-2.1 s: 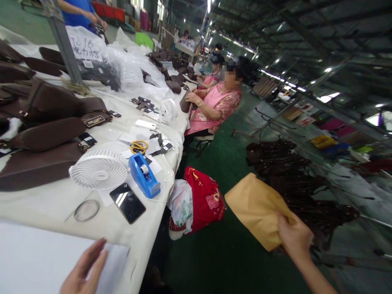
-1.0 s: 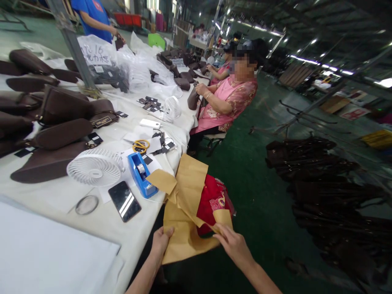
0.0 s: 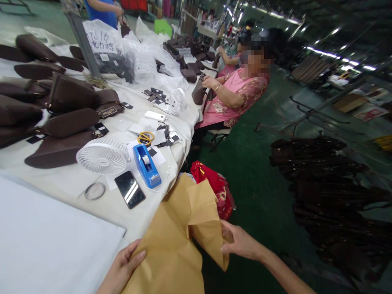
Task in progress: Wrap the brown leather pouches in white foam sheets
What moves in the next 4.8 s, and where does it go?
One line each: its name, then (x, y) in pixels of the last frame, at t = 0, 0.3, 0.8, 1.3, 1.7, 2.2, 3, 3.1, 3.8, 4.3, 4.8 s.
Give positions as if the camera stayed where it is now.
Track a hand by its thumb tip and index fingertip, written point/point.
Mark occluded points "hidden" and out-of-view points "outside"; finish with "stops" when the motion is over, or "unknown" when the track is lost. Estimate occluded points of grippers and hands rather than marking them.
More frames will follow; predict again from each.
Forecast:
brown kraft paper sheet: (178, 237) (174, 247) (191, 241) (192, 238) (178, 242) (100, 259) (85, 276) (86, 268) (96, 271) (97, 271) (106, 262)
left hand: (147, 249)/(153, 239) (139, 256)/(146, 245) (142, 259)/(152, 250) (168, 221)/(173, 210) (145, 232)/(156, 214) (58, 240)/(56, 231) outside/(79, 256) (49, 287)/(68, 266) outside outside outside
right hand: (218, 249)/(212, 230) (210, 227)/(208, 229) (237, 226)/(229, 224) (241, 267)/(240, 276) outside (130, 237)/(103, 239) (94, 267)/(58, 281) (102, 250)/(79, 254) (116, 223)/(133, 218) (114, 218)/(126, 210) (128, 203)/(138, 197)

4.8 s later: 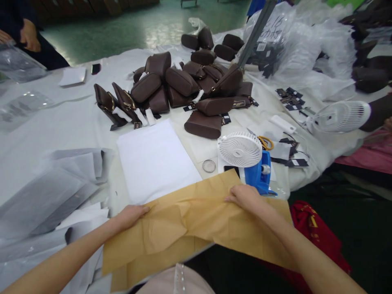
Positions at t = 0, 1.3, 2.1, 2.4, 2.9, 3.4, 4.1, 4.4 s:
brown kraft paper sheet: (193, 225) (182, 219) (204, 215) (210, 214) (209, 214) (207, 220) (197, 225) (196, 234)
left hand: (145, 214)/(145, 216) (179, 243)/(180, 231) (164, 255)/(172, 243) (125, 264)/(116, 262) (134, 269)/(135, 259) (115, 257)/(129, 249) (126, 250)/(125, 247) (118, 248)/(118, 244)
right hand: (224, 198)/(233, 199) (207, 215)/(196, 214) (170, 240)/(158, 223) (174, 246)/(160, 230) (177, 231)/(164, 226) (177, 257)/(164, 242) (176, 213)/(172, 196) (180, 212)/(179, 206)

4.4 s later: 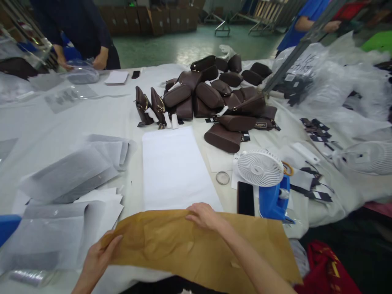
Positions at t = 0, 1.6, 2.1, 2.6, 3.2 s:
brown kraft paper sheet: (199, 245) hidden (236, 259) (208, 222) (188, 210)
stack of white foam sheets: (176, 171) (175, 193) (175, 185) (172, 175) (171, 175)
left hand: (120, 237)/(120, 234) (190, 192)/(198, 190) (183, 191)/(188, 198) (176, 184)/(177, 191) (168, 178)/(170, 186)

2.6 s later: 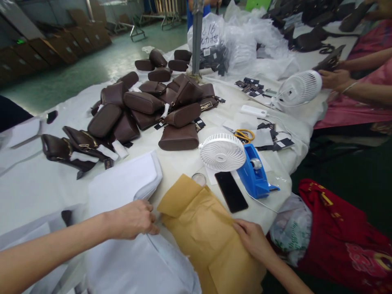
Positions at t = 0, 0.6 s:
brown kraft paper sheet: (208, 237) (184, 237)
left hand: (148, 226)/(153, 233) (134, 227)/(141, 234)
right hand: (233, 222)/(229, 227) (198, 211)/(197, 204)

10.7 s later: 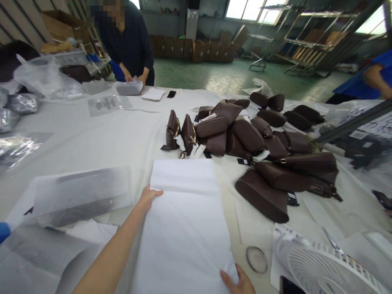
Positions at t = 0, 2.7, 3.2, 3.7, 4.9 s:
stack of white foam sheets: (185, 229) (179, 259) stops
brown leather pouch: (171, 130) (171, 130) (175, 130) (179, 135) (177, 209)
right hand: (225, 268)/(227, 261) (205, 184)/(204, 173) (172, 126)/(177, 124) (193, 129)/(195, 132) (195, 210)/(192, 201)

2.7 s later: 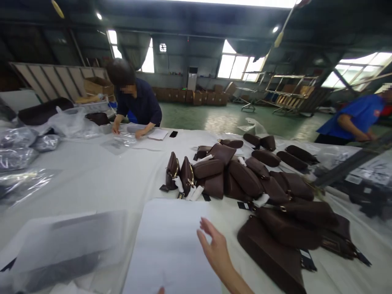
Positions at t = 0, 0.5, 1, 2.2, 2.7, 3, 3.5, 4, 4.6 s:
brown leather pouch: (172, 171) (173, 169) (175, 180) (169, 268) (163, 268) outside outside outside outside
right hand: (200, 234)/(200, 220) (170, 165)/(175, 163) (188, 173)/(190, 175) (190, 271)/(187, 257) (187, 279)/(180, 262) outside outside (219, 266)/(216, 264) (187, 209)/(186, 212)

